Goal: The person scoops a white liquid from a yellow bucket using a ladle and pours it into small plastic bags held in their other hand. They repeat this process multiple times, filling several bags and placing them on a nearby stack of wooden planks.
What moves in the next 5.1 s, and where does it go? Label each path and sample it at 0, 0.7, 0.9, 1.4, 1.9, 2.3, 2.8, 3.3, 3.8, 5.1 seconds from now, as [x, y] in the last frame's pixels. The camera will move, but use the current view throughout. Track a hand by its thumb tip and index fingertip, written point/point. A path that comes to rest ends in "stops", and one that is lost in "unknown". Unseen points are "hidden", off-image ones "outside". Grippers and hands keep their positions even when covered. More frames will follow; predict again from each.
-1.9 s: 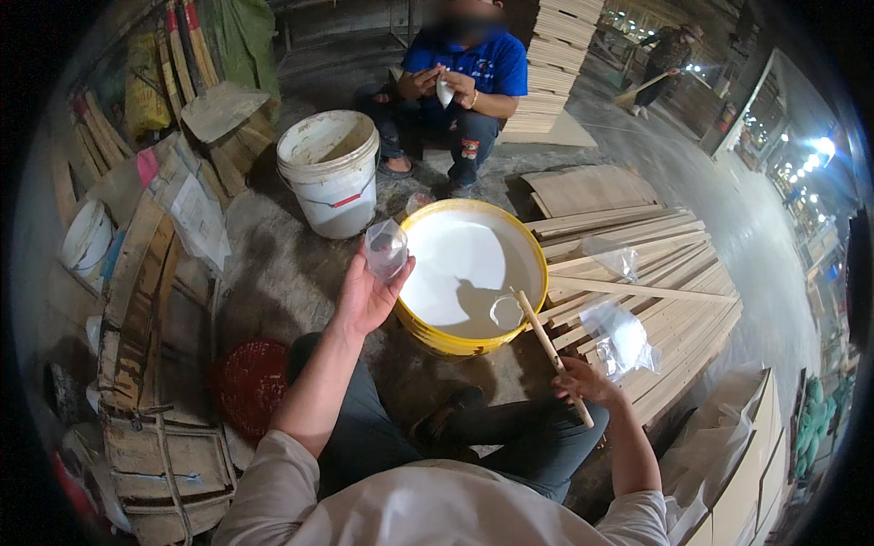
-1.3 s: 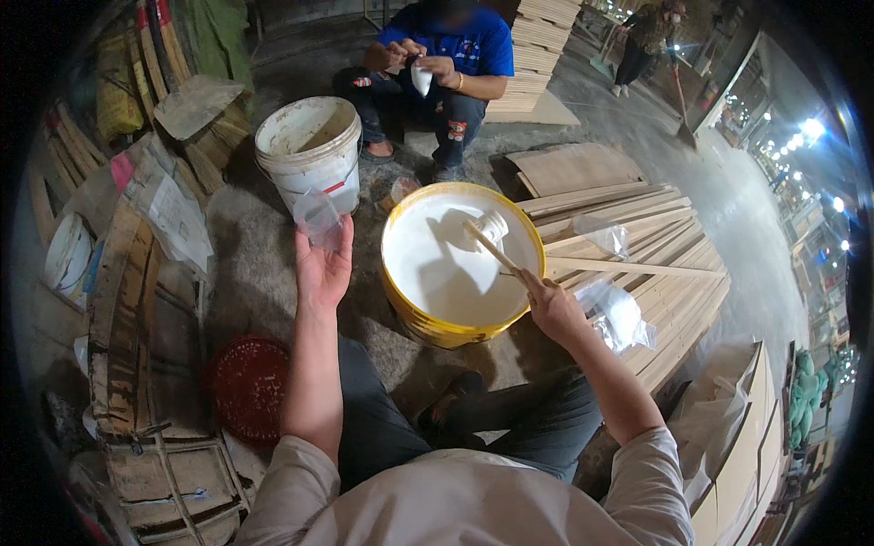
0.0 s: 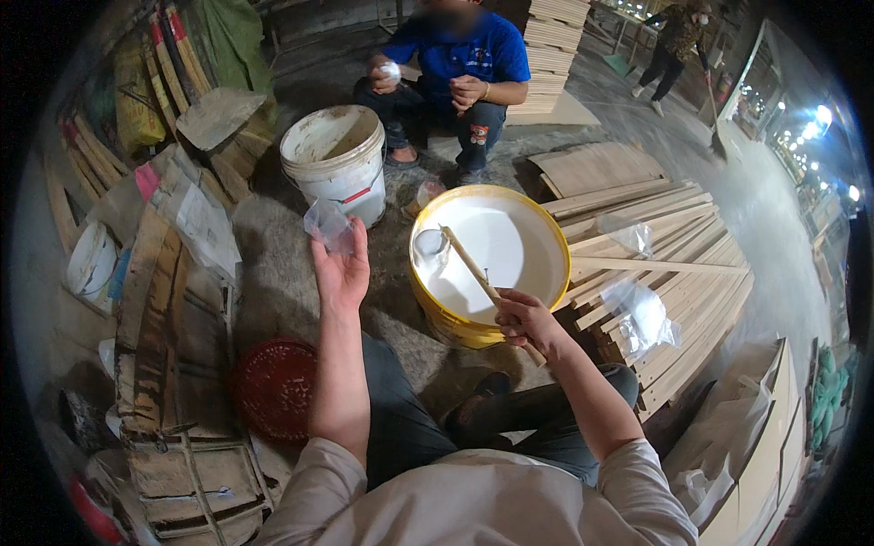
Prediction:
wooden-handled ladle: [471, 266] [465, 279] [457, 289] [453, 285] [447, 270] [452, 232] [568, 213] [584, 197] [579, 193] [577, 187]
small clear plastic bag: [329, 227] [318, 231] [317, 230] [315, 229] [313, 233] [344, 226] [484, 226] [517, 208] stops
left hand: [315, 229]/[341, 215] [304, 232]/[326, 218] [302, 233]/[322, 219] [301, 234]/[318, 220] [297, 237]/[314, 223] [328, 226]/[346, 216] [466, 206]/[478, 215] [498, 197]/[510, 211] [492, 192]/[509, 199] [489, 204]/[510, 197]
right hand: [503, 301]/[495, 293] [482, 332]/[477, 316] [468, 343]/[467, 326] [468, 338]/[463, 326] [464, 319]/[456, 307] [469, 278]/[461, 263] [579, 275]/[571, 253] [596, 281]/[598, 252] [602, 280]/[607, 247] [611, 279]/[617, 240]

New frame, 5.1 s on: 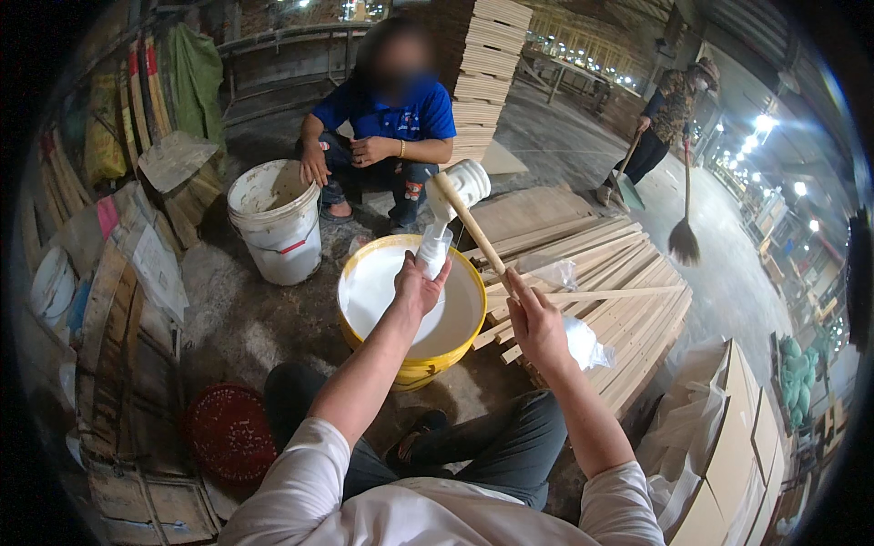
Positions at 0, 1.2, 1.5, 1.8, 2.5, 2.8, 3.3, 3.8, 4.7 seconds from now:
wooden-handled ladle: [471, 227] [490, 235] [493, 265] [465, 341] [482, 375] stops
small clear plastic bag: [433, 253] [434, 251] [418, 247] [341, 199] [317, 171] [315, 167] [341, 174] [358, 176] [355, 177]
small clear plastic bag: hidden hidden hidden hidden hidden [591, 359] [600, 359] [610, 366] [544, 260]
left hand: [407, 251]/[427, 244] [407, 253]/[427, 247] [388, 245]/[406, 239] [327, 200]/[337, 190] [306, 166]/[318, 158] [298, 168]/[309, 159] [336, 175]/[343, 166] [339, 181]/[350, 170] [342, 176]/[351, 166]
right hand: [514, 305]/[513, 270] [513, 304]/[509, 282] [506, 317]/[502, 301] [481, 386]/[477, 372] [565, 362]/[563, 360] [586, 361]/[602, 362] [616, 366]/[614, 368] [618, 374]/[616, 376] [568, 252]/[554, 261]

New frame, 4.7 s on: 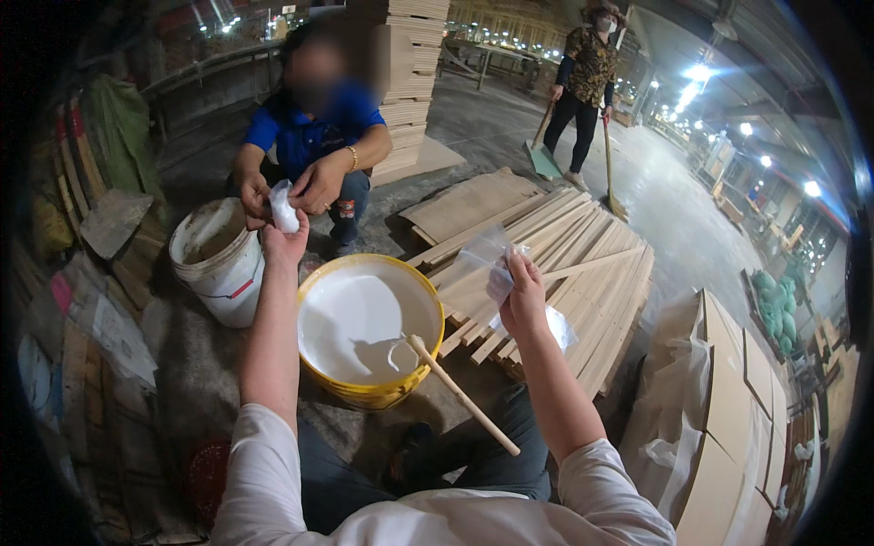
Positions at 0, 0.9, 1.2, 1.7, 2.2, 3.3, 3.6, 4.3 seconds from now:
small clear plastic bag: [283, 209] [317, 167] stops
small clear plastic bag: [492, 259] [473, 255] [467, 269] [481, 286] [435, 269] [449, 299] [424, 285] [391, 357]
left hand: [272, 208]/[279, 195] [428, 289]/[443, 293] [460, 288]/[458, 291] [483, 312]/[474, 310] [459, 307]/[458, 302] [433, 296]/[427, 294] [401, 298]/[407, 278] [373, 313]/[385, 319]
right hand: [516, 246]/[503, 258] [495, 249]/[482, 252] [506, 266]/[504, 259] [498, 302]/[505, 301] [470, 309]/[482, 285] [462, 292]/[462, 298] [427, 288]/[440, 268] [412, 358]/[409, 354]

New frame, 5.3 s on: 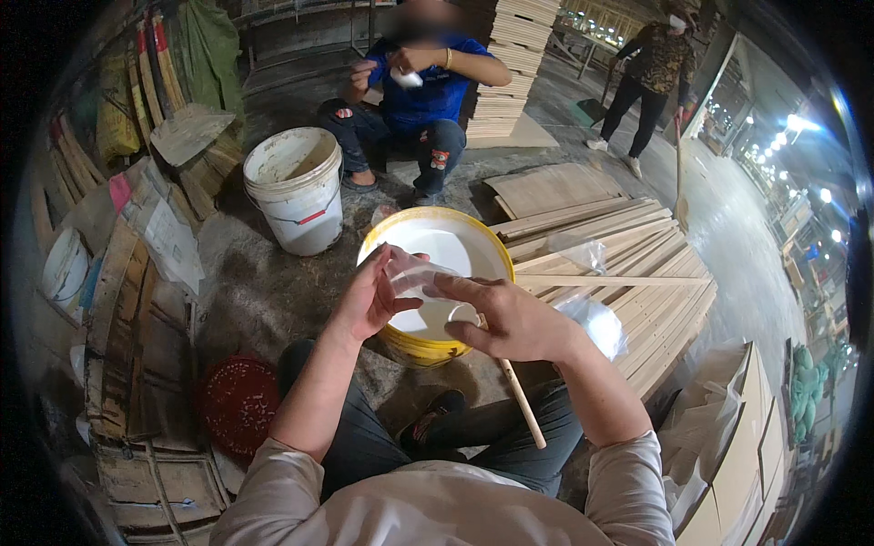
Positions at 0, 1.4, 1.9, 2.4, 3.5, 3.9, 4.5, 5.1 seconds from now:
wooden-handled ladle: [509, 373] [476, 290] [435, 295] [410, 303] [421, 271] [416, 312] [394, 314] [412, 290]
small clear plastic bag: [407, 274] [320, 240] [299, 239] [299, 241] [275, 234] [272, 229] [269, 222] [274, 243]
left hand: [379, 244]/[407, 253] [293, 238]/[323, 225] [273, 239]/[301, 224] [274, 241]/[303, 225] [265, 240]/[289, 224] [291, 236]/[268, 222] [255, 234]/[289, 224] [250, 246]/[277, 231]
right hand: [453, 337]/[435, 279] [511, 334]/[510, 312] [481, 339]/[474, 319] [450, 347]/[446, 334] [437, 322]/[428, 309] [417, 357]/[421, 339] [398, 357]/[394, 336] [436, 345]/[429, 333]

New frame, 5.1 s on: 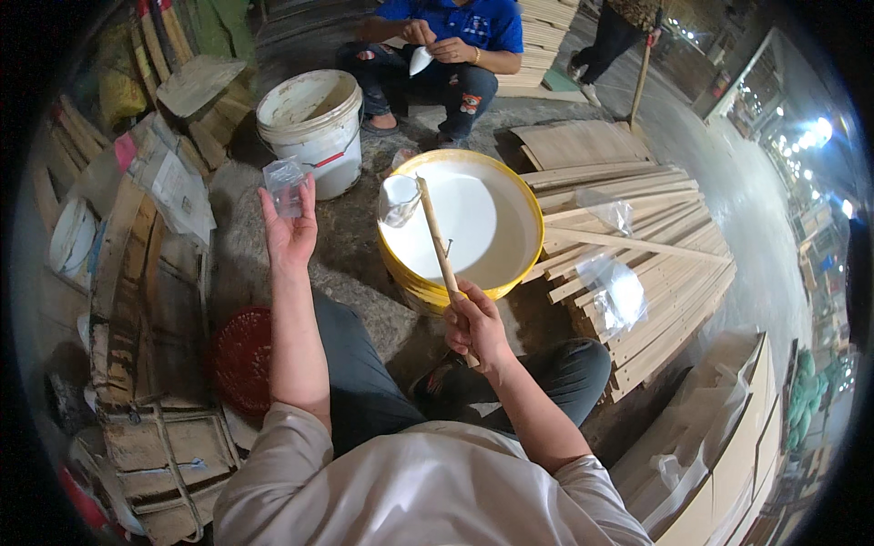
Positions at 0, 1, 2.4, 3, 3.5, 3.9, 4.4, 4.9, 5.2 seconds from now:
wooden-handled ladle: [436, 236] [414, 197] [437, 258] [415, 274] [429, 248] [424, 227] [428, 224] [419, 216] [408, 190]
small clear plastic bag: [285, 187] [307, 187] [303, 197] [298, 198] [291, 203] [297, 200] [297, 200] [295, 200] [316, 190]
left hand: [259, 191]/[289, 175] [281, 188]/[311, 176] [277, 202]/[304, 189] [271, 204]/[298, 192] [265, 207]/[291, 194] [271, 205]/[296, 191] [270, 205]/[298, 192] [267, 207]/[296, 193] [289, 196]/[314, 185]
right hand: [458, 297]/[450, 284] [432, 251]/[426, 237] [436, 323]/[439, 303] [415, 343]/[415, 324] [448, 314]/[443, 299] [446, 283]/[440, 270] [448, 276]/[442, 267] [439, 276]/[431, 263] [424, 243]/[418, 228]

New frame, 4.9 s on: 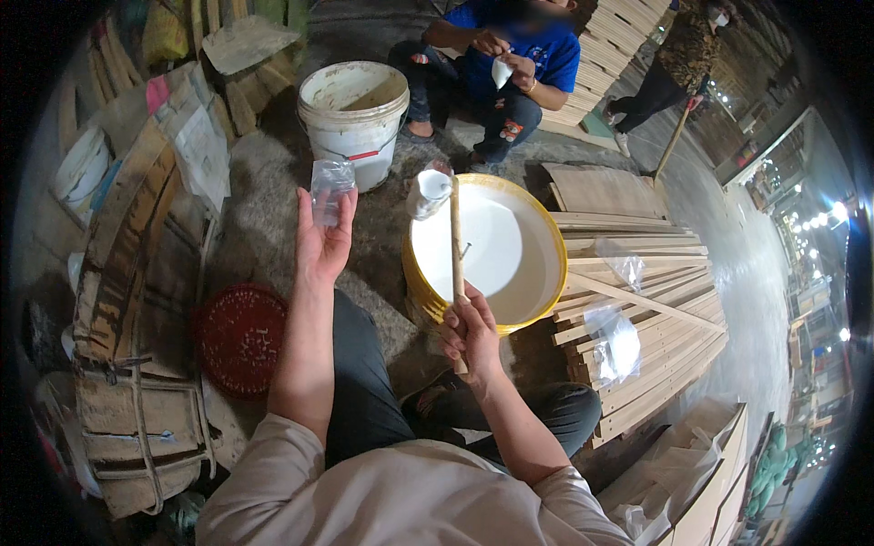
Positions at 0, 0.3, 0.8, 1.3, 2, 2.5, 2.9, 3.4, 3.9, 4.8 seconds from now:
wooden-handled ladle: [456, 238] [452, 209] [588, 237] [606, 244] [621, 222] [622, 216] [621, 218] [621, 224] stops
small clear plastic bag: [330, 191] [355, 186] [477, 243] [510, 219] [542, 215] [541, 214] [540, 219] [540, 225] stops
left hand: [301, 192]/[332, 183] [326, 185]/[354, 180] [431, 230]/[470, 216] [482, 203]/[506, 207] [515, 200]/[537, 205] [514, 197]/[537, 205] [515, 199]/[540, 208] [521, 199]/[545, 210] [510, 203]/[535, 211] [513, 209]/[543, 218]
right hand: [464, 302]/[458, 287] [457, 266]/[453, 249] [595, 332]/[590, 306] [606, 347]/[606, 317] [616, 343]/[627, 310] [622, 341]/[636, 307] [624, 341]/[638, 308] [625, 344]/[641, 309] [627, 347]/[642, 311] [626, 352]/[643, 315]

